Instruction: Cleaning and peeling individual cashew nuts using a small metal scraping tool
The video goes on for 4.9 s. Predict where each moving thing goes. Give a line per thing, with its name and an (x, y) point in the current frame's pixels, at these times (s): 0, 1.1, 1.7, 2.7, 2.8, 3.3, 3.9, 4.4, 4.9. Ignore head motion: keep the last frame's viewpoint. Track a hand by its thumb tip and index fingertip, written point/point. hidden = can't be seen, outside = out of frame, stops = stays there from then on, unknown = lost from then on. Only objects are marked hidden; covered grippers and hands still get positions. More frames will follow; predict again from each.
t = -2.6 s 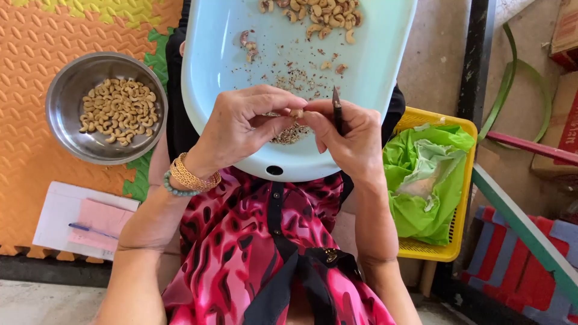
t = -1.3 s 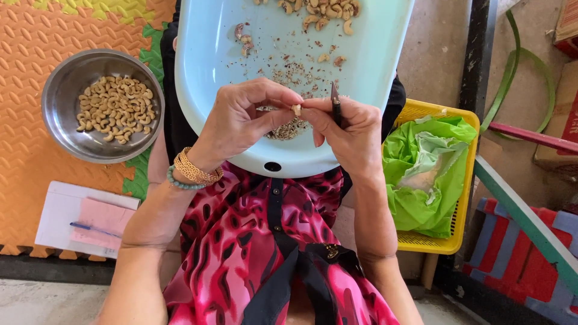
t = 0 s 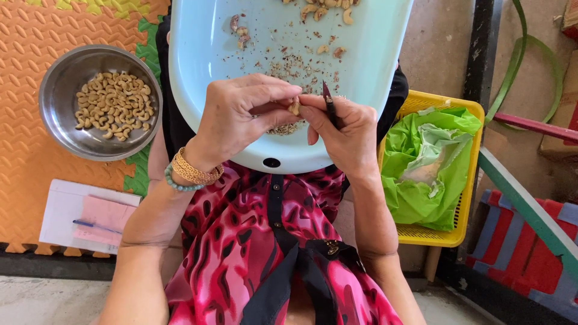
small metal scraping knife with black handle: (331, 107) (329, 108) (333, 104) (326, 114) (329, 110) (328, 112) (325, 105) (324, 116) (324, 116)
cashew nut with patches of brown skin: (294, 107) (291, 110) (294, 102) (294, 108) (294, 107) (293, 107) (295, 102) (289, 95) (295, 107)
left hand: (296, 112)/(299, 90) (297, 121)/(292, 97) (296, 112)/(295, 85) (294, 116)/(297, 99) (294, 115)/(297, 99) (293, 115)/(297, 99) (298, 113)/(299, 96) (286, 102)/(290, 82) (296, 116)/(295, 101)
right hand: (306, 108)/(301, 99) (298, 117)/(298, 103) (307, 105)/(301, 97) (304, 104)/(301, 101) (307, 105)/(301, 101) (306, 109)/(301, 101) (306, 103)/(304, 96) (305, 108)/(304, 95) (305, 110)/(302, 105)

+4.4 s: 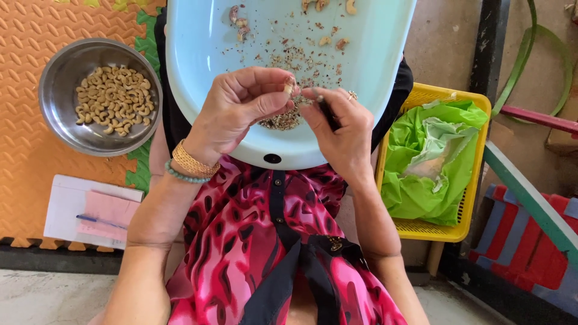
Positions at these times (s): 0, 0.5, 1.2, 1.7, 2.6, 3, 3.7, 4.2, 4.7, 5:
cashew nut with patches of brown skin: (290, 88) (296, 100) (300, 104) (300, 98) (301, 85) (296, 80) (295, 80) (298, 86) stops
left hand: (287, 95)/(291, 75) (297, 110)/(296, 95) (297, 111)/(297, 97) (297, 108)/(299, 90) (299, 94)/(301, 65) (294, 93)/(291, 62) (297, 93)/(288, 65) (295, 97)/(286, 69) (295, 98)/(286, 70) (294, 100)/(282, 75)
right hand: (307, 102)/(306, 88) (306, 104)/(304, 98) (315, 104)/(308, 93) (310, 103)/(307, 93) (330, 103)/(317, 84) (319, 109)/(312, 89) (317, 106)/(313, 89) (321, 103)/(315, 89) (317, 105)/(310, 89) (315, 106)/(310, 92)

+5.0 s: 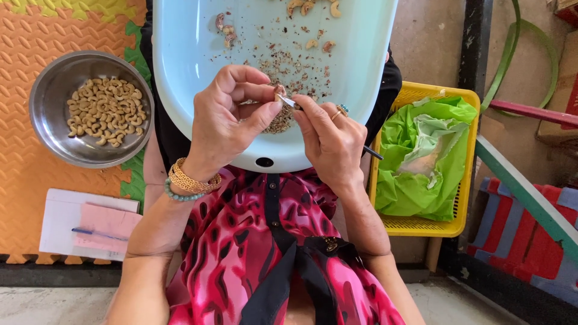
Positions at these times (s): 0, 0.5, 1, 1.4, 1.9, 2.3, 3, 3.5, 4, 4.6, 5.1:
cashew nut with patches of brown skin: (279, 92) (281, 96) (275, 91) (274, 90) (271, 89) (275, 91) (276, 92) (284, 107) (275, 91) stops
left hand: (279, 106)/(266, 82) (278, 102)/(279, 80) (269, 90)/(272, 75) (269, 90)/(271, 77) (264, 89)/(268, 76) (269, 91)/(269, 78) (268, 89)/(269, 80) (277, 105)/(280, 93) (270, 95)/(270, 77) (266, 90)/(270, 74) (266, 90)/(271, 74)
right hand: (301, 111)/(295, 97) (308, 99)/(300, 90) (296, 113)/(290, 98) (293, 113)/(289, 99) (292, 109)/(289, 93) (298, 104)/(292, 89) (295, 108)/(290, 93) (300, 95)/(295, 84) (296, 109)/(290, 96) (291, 113)/(294, 97) (293, 113)/(294, 97)

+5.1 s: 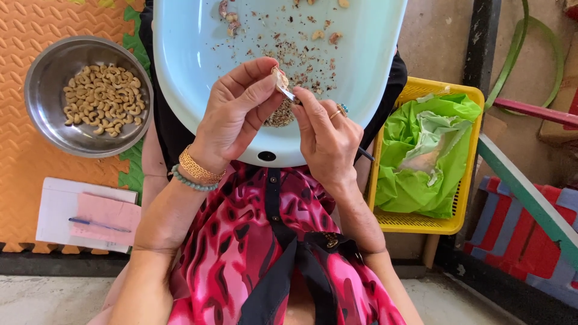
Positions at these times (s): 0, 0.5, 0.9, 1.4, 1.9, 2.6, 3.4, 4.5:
small metal scraping knife with black handle: (309, 110) (310, 110) (317, 110) (313, 111) (309, 106) (310, 109) (308, 107) (322, 106)
cashew nut with patches of brown skin: (280, 79) (281, 81) (286, 87) (284, 84) (281, 84) (283, 83) (278, 80) (289, 100)
left hand: (271, 81)/(276, 65) (272, 82)/(277, 67) (277, 91)/(281, 72) (280, 92)/(277, 72) (275, 92)/(271, 71) (279, 93)/(284, 70) (276, 88)/(275, 69) (290, 106)/(290, 90)

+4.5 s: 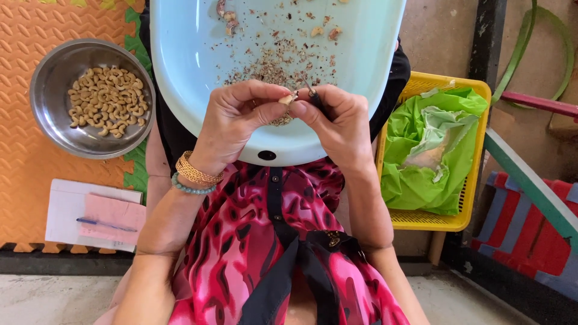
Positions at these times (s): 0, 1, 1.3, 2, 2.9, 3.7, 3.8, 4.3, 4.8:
small metal scraping knife with black handle: (321, 104) (330, 93) (342, 93) (399, 80) (398, 86) (346, 87) (337, 89) (322, 104) (320, 109)
cashew nut with patches of brown skin: (287, 98) (271, 88) (260, 95) hidden hidden hidden hidden hidden hidden
pale cashew nut: (343, 1) (343, 1) (343, 1) (343, 1) outside (299, 47) (290, 54) (294, 76) (292, 81)
left hand: (288, 105)/(287, 88) (263, 94)/(275, 78) (250, 100)/(262, 86) (136, 40)/(110, 19) outside/(336, 8) (291, 53)/(306, 34) (282, 61)/(296, 38) (292, 94)/(301, 59) (288, 99)/(296, 66)
right hand: (295, 104)/(294, 98) (308, 90)/(310, 63) (313, 86)/(308, 78) (380, 76)/(372, 68) (378, 85)/(369, 76) (350, 85)/(337, 67) (333, 89)/(322, 74) (316, 98)/(306, 80) (309, 102)/(302, 87)

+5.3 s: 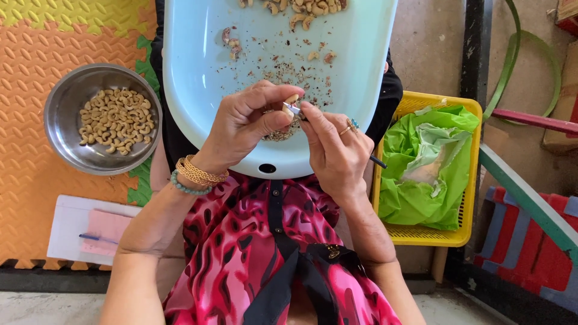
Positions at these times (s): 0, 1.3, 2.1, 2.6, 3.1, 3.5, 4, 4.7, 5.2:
small metal scraping knife with black handle: (316, 125) (316, 119) (316, 118) (316, 117) (316, 115) (314, 115) (314, 116) (317, 111) (317, 110)
pale cashew nut: (290, 103) (289, 108) (290, 95) (287, 94) (285, 95) (285, 93) (285, 92) (281, 93) (284, 99)
left hand: (287, 116)/(294, 89) (281, 117)/(298, 95) (288, 109)/(297, 81) (287, 108)/(295, 80) (285, 107)/(294, 82) (276, 99)/(295, 83) (277, 102)/(294, 81) (273, 99)/(291, 79) (273, 97)/(294, 87)
right hand: (307, 119)/(304, 106) (313, 114)/(301, 112) (304, 114)/(303, 104) (304, 111)/(304, 101) (300, 109)/(304, 99) (305, 113)/(302, 102) (303, 115)/(302, 102) (307, 105)/(308, 95) (313, 107)/(304, 99)

